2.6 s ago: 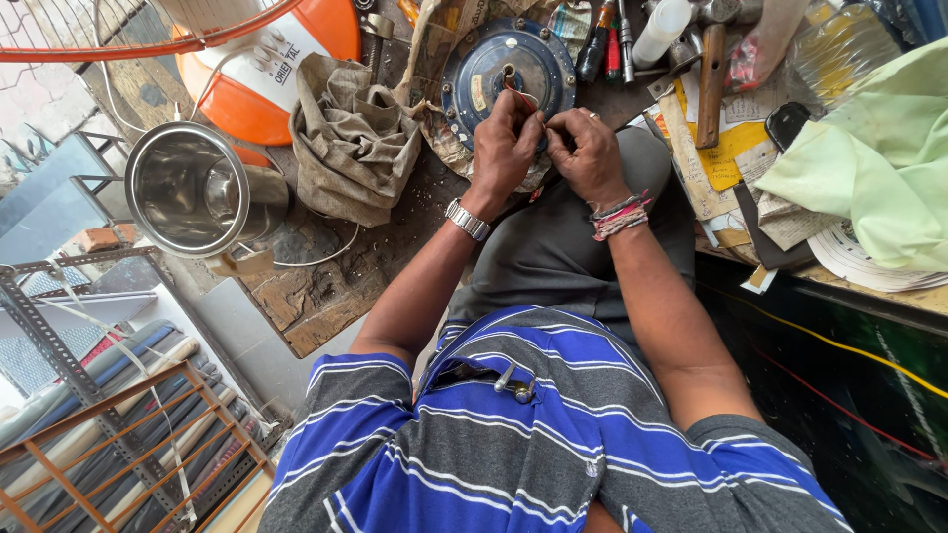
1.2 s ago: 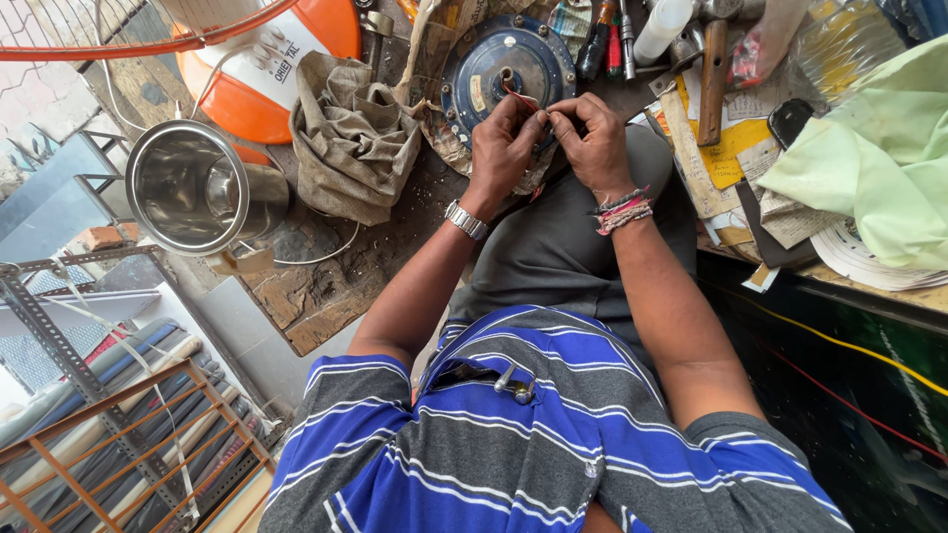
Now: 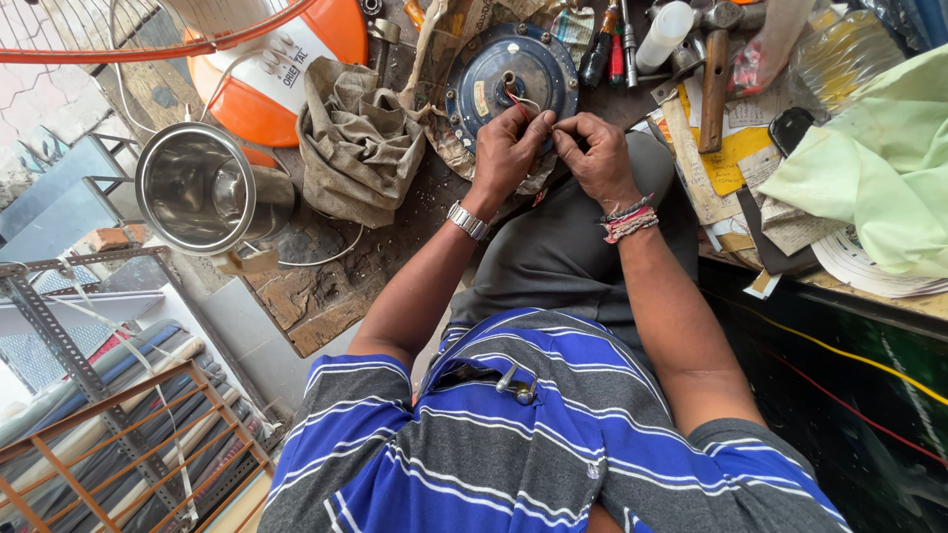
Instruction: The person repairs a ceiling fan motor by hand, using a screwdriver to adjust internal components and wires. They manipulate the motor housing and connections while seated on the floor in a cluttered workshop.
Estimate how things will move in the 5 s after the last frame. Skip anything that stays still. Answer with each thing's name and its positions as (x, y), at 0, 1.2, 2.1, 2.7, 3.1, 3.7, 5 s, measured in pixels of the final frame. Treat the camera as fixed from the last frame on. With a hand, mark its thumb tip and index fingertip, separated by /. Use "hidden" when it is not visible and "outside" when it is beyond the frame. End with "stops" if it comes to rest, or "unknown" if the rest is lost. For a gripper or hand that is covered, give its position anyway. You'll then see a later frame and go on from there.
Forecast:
left hand: (549, 114)/(542, 126) (547, 107)/(542, 132) (500, 174)/(495, 197) (457, 139)/(455, 134) (524, 76)/(489, 84) (545, 60)/(483, 85) (533, 68)/(490, 88)
right hand: (554, 134)/(556, 133) (559, 134)/(569, 132) (533, 164)/(549, 169) (591, 117)/(602, 93) (585, 113)/(589, 92) (584, 113)/(582, 99) (606, 100)/(616, 80)

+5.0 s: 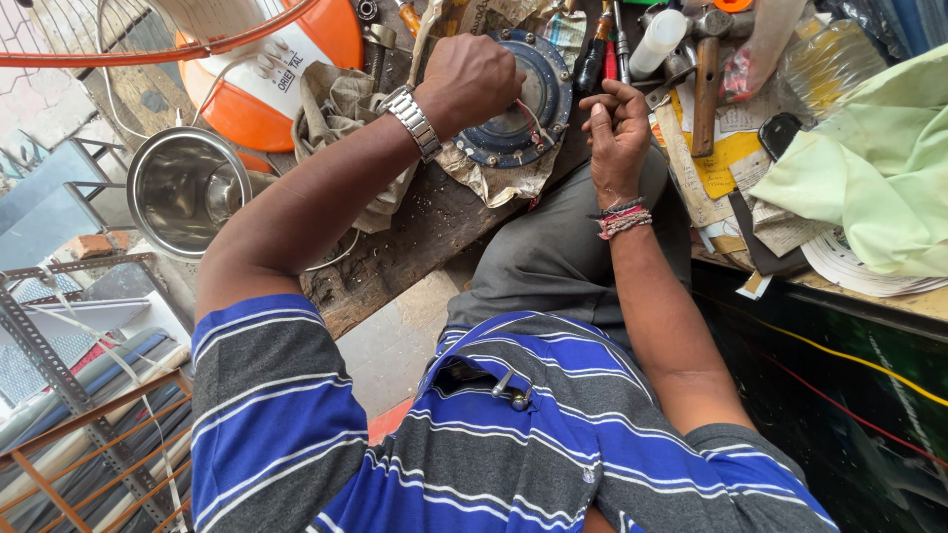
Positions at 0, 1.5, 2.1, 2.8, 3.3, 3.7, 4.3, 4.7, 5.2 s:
blue round ceiling fan motor: (511, 101) (497, 102) (513, 108) (496, 116) (553, 187) (491, 115) (494, 121) stops
wooden-handled hammer: (707, 77) (724, 61) (731, 152) (714, 155) (729, 171) (729, 171) (729, 171) (717, 168) (724, 152)
left hand: (524, 73)/(481, 93) (533, 32)/(524, 72) (473, 34)/(494, 75) (475, 40)/(491, 75) (598, 123)/(582, 157) (515, 25)/(515, 73) (509, 28)/(511, 79) (509, 26)/(513, 79) (498, 38)/(506, 79)
right hand: (596, 105)/(606, 85) (715, 86)/(750, 53) (704, 149)/(670, 153) (667, 149)/(670, 129) (515, 94)/(506, 97) (549, 275)/(531, 281) (562, 241)/(557, 241) (706, 188)/(736, 164) (710, 153)/(731, 133)

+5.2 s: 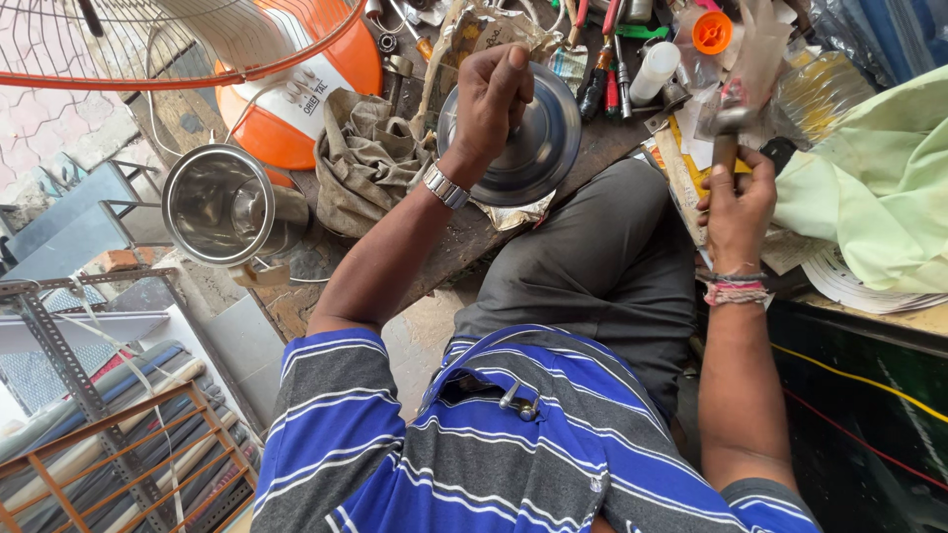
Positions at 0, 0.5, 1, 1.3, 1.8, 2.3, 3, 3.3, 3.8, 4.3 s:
blue round ceiling fan motor: (511, 135) (505, 137) (514, 143) (518, 144) (532, 155) (539, 151) (523, 137) (522, 134) stops
wooden-handled hammer: (723, 160) (632, 173) (703, 165) (713, 166) (727, 167) stops
left hand: (514, 57)/(520, 96) (489, 54)/(505, 92) (497, 63)/(511, 102) (508, 65)/(518, 109) (561, 101)/(554, 133) (573, 99)/(558, 133) (544, 63)/(539, 108) (544, 59)/(539, 106) (543, 58)/(535, 105) (540, 59)/(535, 100)
right hand: (713, 170)/(732, 151) (660, 167)/(630, 171) (689, 178)/(708, 151) (677, 174)/(690, 155) (555, 92)/(541, 100) (582, 208)/(575, 191) (550, 237)/(550, 242) stops

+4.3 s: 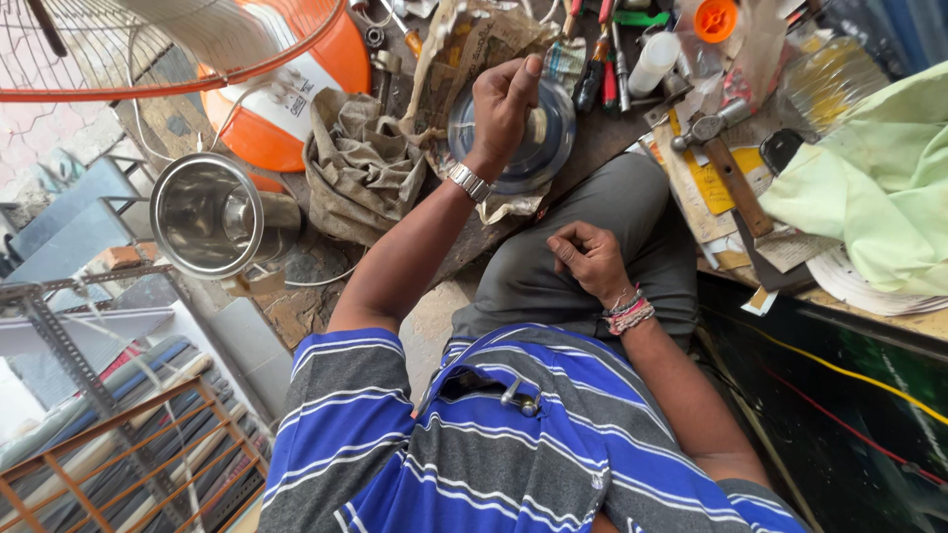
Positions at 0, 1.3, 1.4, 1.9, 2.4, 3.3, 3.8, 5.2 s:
left hand: (532, 63)/(529, 104) (504, 120)/(497, 112) (495, 108)/(486, 109) (451, 87)/(447, 93) (434, 78)/(434, 94) outside/(389, 1) unknown
right hand: (551, 244)/(553, 248) (559, 239)/(559, 243) (559, 239)/(559, 244) (558, 241)/(557, 246) (559, 239)/(558, 245) (561, 241)/(561, 245) (612, 98)/(639, 56) (567, 131)/(580, 111)

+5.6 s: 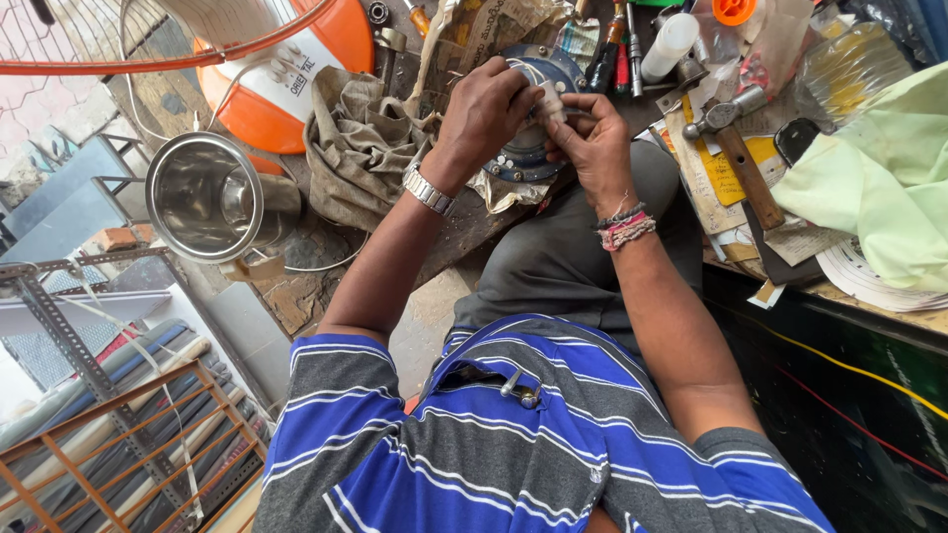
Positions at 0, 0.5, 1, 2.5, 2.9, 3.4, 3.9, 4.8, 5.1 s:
screwdriver with black and amber handle: (615, 34) (615, 34) (615, 34) (615, 34) (613, 58) (624, 107) (634, 175) (595, 194) (595, 193)
white capacitor with bracket and wires: (550, 104) (542, 94) (540, 90) (531, 89) (534, 92) stops
left hand: (538, 91)/(522, 93) (530, 135)/(509, 97) (530, 122)/(515, 93) (520, 121)/(508, 92) (523, 124)/(512, 93) stops
right hand: (550, 122)/(560, 101) (548, 113)/(558, 89) (547, 106)/(556, 83) (611, 117)/(598, 79) (603, 129)/(606, 100) (615, 156)/(634, 123) (630, 234)/(630, 194) (597, 224)/(612, 190) (598, 224)/(613, 190)

